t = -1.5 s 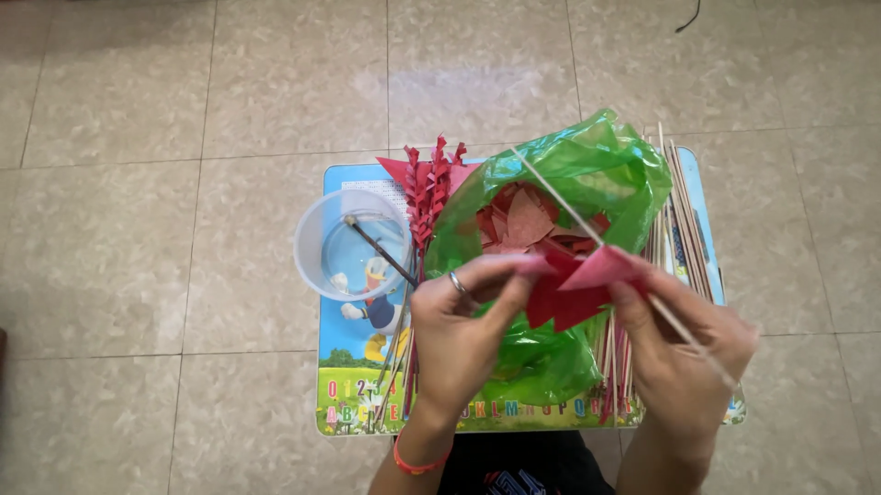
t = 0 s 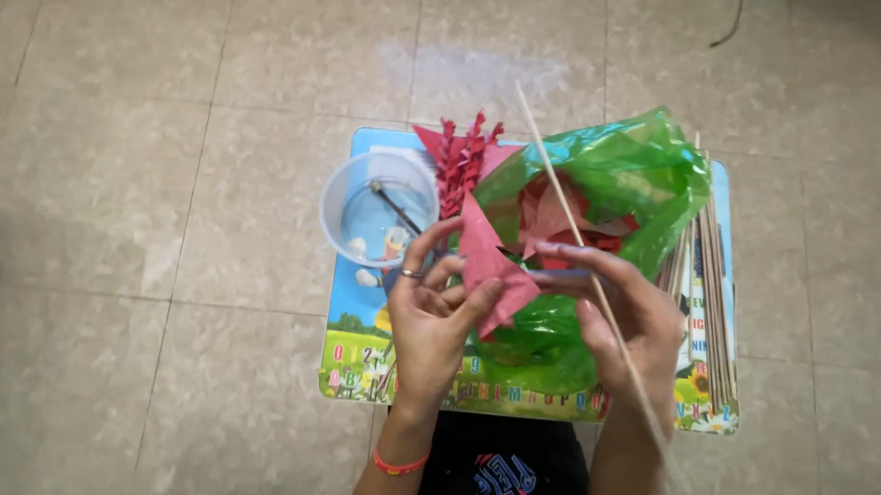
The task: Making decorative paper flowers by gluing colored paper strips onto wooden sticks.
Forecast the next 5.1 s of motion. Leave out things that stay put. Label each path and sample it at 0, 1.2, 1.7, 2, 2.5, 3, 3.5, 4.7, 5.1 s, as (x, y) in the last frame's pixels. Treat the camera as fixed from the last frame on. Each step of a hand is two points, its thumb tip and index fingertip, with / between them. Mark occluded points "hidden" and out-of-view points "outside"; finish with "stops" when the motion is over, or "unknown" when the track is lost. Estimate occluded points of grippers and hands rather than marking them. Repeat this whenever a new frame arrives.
pink-red notched paper triangle: (489, 271) (338, 298) (386, 311) (396, 303) (399, 297) (372, 291) (369, 281) (361, 273) (357, 273)
thin wooden stick: (595, 279) (479, 344) (435, 345) (431, 358) (408, 354) (383, 366) (381, 357) (379, 344) (379, 342)
dark-handled glue brush: (406, 220) (406, 220) (406, 220) (406, 220) (428, 231) (488, 247) (474, 292) (478, 283) (485, 245)
left hand: (497, 289)/(457, 221) (346, 302)/(360, 303) (382, 330)/(398, 310) (402, 324)/(411, 321) (408, 318)/(417, 332) (380, 309)/(392, 316) (378, 296)/(392, 308) (368, 286)/(386, 291) (367, 285)/(385, 294)
right hand: (570, 301)/(570, 246) (445, 314)/(438, 301) (431, 354)/(418, 317) (427, 370)/(417, 338) (436, 247)/(438, 217) (524, 234)/(501, 234) (512, 281)/(494, 280) (519, 270)/(495, 272) (520, 240)/(495, 240)

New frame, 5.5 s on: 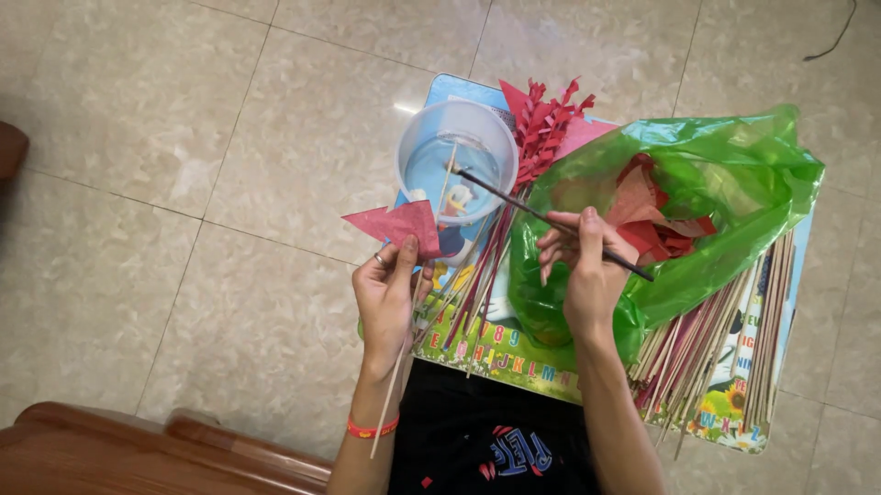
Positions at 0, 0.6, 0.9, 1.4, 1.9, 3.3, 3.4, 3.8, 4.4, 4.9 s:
pink-red notched paper triangle: (402, 227) (403, 226) (403, 226) (402, 227) (400, 228) (408, 244) (427, 225) (503, 223) stops
thin wooden stick: (414, 302) (415, 300) (415, 301) (413, 302) (417, 297) (594, 307) (574, 322) (555, 341) (548, 341) (547, 346)
dark-handled glue brush: (552, 223) (556, 245) (560, 218) (551, 218) (529, 197) (489, 186) stops
left hand: (412, 241)/(425, 251) (411, 239)/(425, 250) (413, 240)/(426, 253) (411, 242)/(424, 255) (412, 245)/(425, 258) (426, 263)/(427, 294) (445, 246)/(447, 274) (526, 247)/(539, 244) (523, 250)/(551, 239) (524, 247)/(554, 241)
right hand: (595, 211)/(556, 214) (597, 230)/(559, 237) (597, 219)/(562, 216) (583, 218)/(551, 213) (514, 202)/(516, 175) (609, 294)/(581, 296) (588, 325)/(564, 327) (557, 336)/(543, 334) (550, 327)/(538, 324) (547, 328)/(538, 323)

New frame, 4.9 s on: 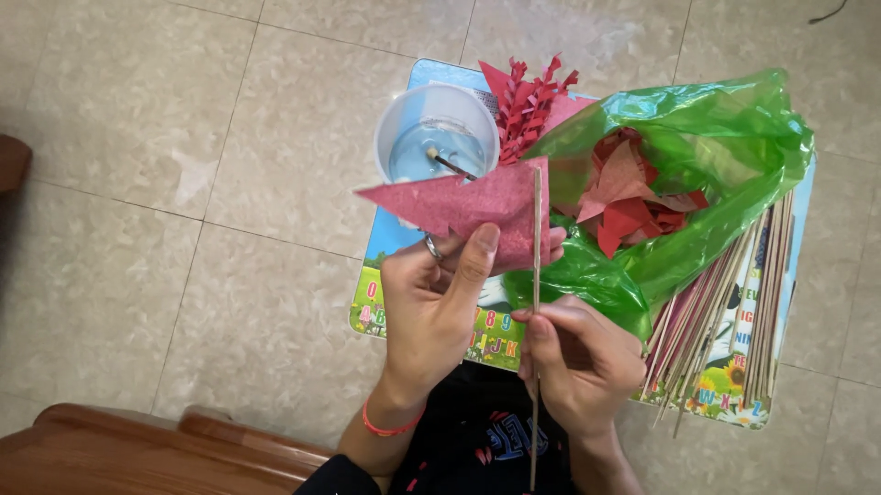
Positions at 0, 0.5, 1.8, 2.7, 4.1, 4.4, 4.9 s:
pink-red notched paper triangle: (475, 209) (487, 206) (494, 198) (497, 196) (529, 196) (537, 188) (539, 185)
thin wooden stick: (535, 330) (542, 324) (548, 314) (541, 294) (521, 308) (514, 308) (505, 307)
left hand: (494, 230)/(529, 222) (483, 244)/(494, 259) (513, 253)/(491, 192) (530, 255)/(512, 234) (534, 294)/(530, 267) (524, 293)/(526, 263) (512, 286)/(519, 258)
right hand: (535, 312)/(525, 307) (537, 309)/(536, 306) (547, 302)/(541, 298) (569, 290)/(548, 272) (580, 205)/(583, 197) (589, 199)/(587, 186) (590, 191)/(585, 180)

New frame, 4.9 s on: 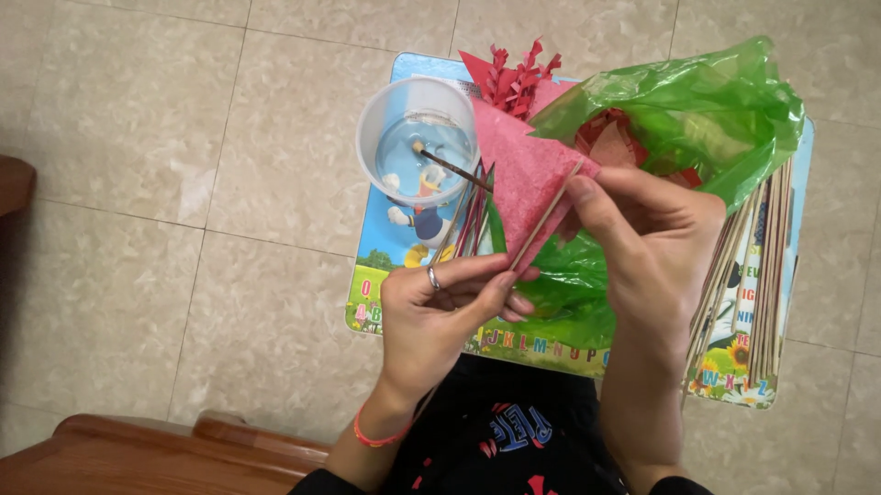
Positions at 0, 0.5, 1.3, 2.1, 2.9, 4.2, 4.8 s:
pink-red notched paper triangle: (524, 176) (526, 181) (529, 194) (535, 175) (514, 188) (521, 189) (527, 175)
thin wooden stick: (496, 302) (490, 307) (497, 316) (506, 299) (508, 300) (522, 291) (525, 295)
left hand: (503, 281)/(509, 251) (499, 286)/(508, 263) (502, 297)/(516, 279) (538, 262)/(527, 234) (535, 245)/(543, 236) (533, 255)/(537, 248) (533, 250)/(536, 238)
right hand: (577, 180)/(572, 168) (585, 185)/(572, 183) (603, 208)/(584, 202) (596, 179)/(600, 174) (570, 200)/(571, 191) (576, 190)/(569, 180) (564, 213)/(564, 199)

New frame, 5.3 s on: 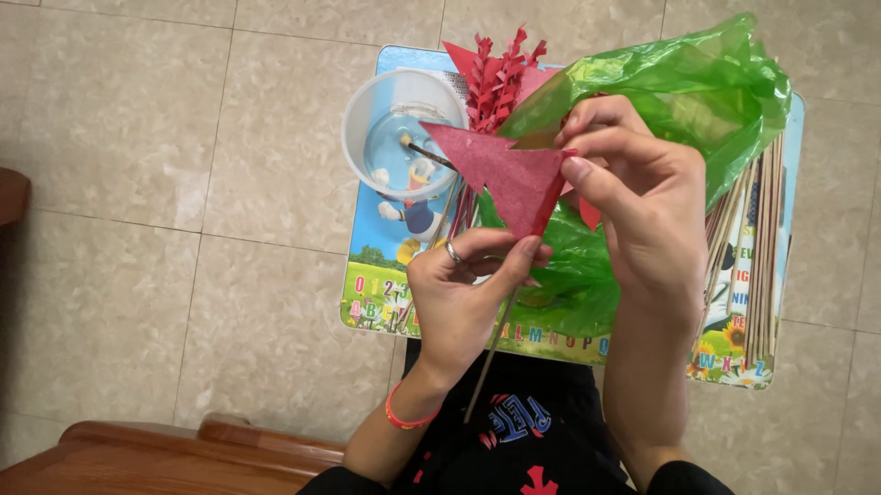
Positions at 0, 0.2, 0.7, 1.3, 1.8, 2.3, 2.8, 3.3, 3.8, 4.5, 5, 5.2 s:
pink-red notched paper triangle: (507, 172) (508, 171) (465, 172) (456, 162) (439, 143) (594, 51) (497, 62) (450, 77) stops
thin wooden stick: (512, 294) (508, 297) (504, 266) (509, 254) (516, 252) (547, 214) (485, 182) (477, 183) hidden hidden hidden hidden
left hand: (528, 247)/(528, 237) (526, 247)/(526, 235) (501, 236)/(494, 230) (500, 228)/(495, 222) (480, 217)/(476, 203) (439, 247)/(454, 247) (423, 297)/(438, 292) (482, 295)/(489, 295) (481, 296)/(451, 274) (470, 288)/(466, 271) (534, 307)/(536, 290) (531, 308)/(533, 292)
right hand: (566, 170)/(565, 163) (571, 160)/(562, 156) (542, 253)/(532, 228) (506, 281)/(505, 270) (518, 275)/(520, 262) (553, 202)/(545, 195) (501, 157)/(498, 149) (500, 187)/(492, 159) (750, 261)/(735, 249) (677, 273)/(687, 277) (666, 287)/(673, 286) (662, 278)/(671, 284)

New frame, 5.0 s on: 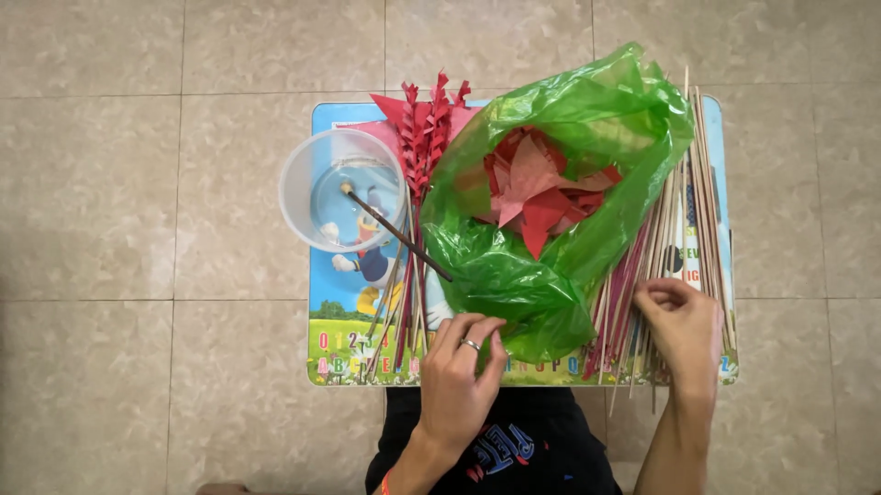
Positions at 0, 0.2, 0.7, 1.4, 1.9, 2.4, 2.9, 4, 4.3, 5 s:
pink-tinted wooden stick: hidden hidden hidden (723, 243) (525, 372) (461, 339) (468, 317) (507, 220) (427, 270) (401, 295)
pink-red paper piece: hidden hidden hidden hidden hidden hidden (557, 194) (601, 305) (513, 285) (436, 324)
left hand: (497, 338)/(497, 321) (496, 339)/(496, 322) (504, 344)/(501, 326) (507, 348)/(508, 331) (515, 347)/(532, 337) (483, 333)/(524, 326) (476, 347)/(505, 356) (546, 280)/(560, 253) (503, 285)/(492, 271) (426, 324)/(426, 316)
right hand: (638, 291)/(646, 289) (632, 284)/(643, 287) (617, 286)/(628, 285) (686, 290)/(684, 281) (548, 375)/(547, 360) (585, 342)/(576, 325) (545, 207)/(561, 164) (603, 316)/(584, 288) (570, 282)/(553, 255) (424, 279)/(373, 252)

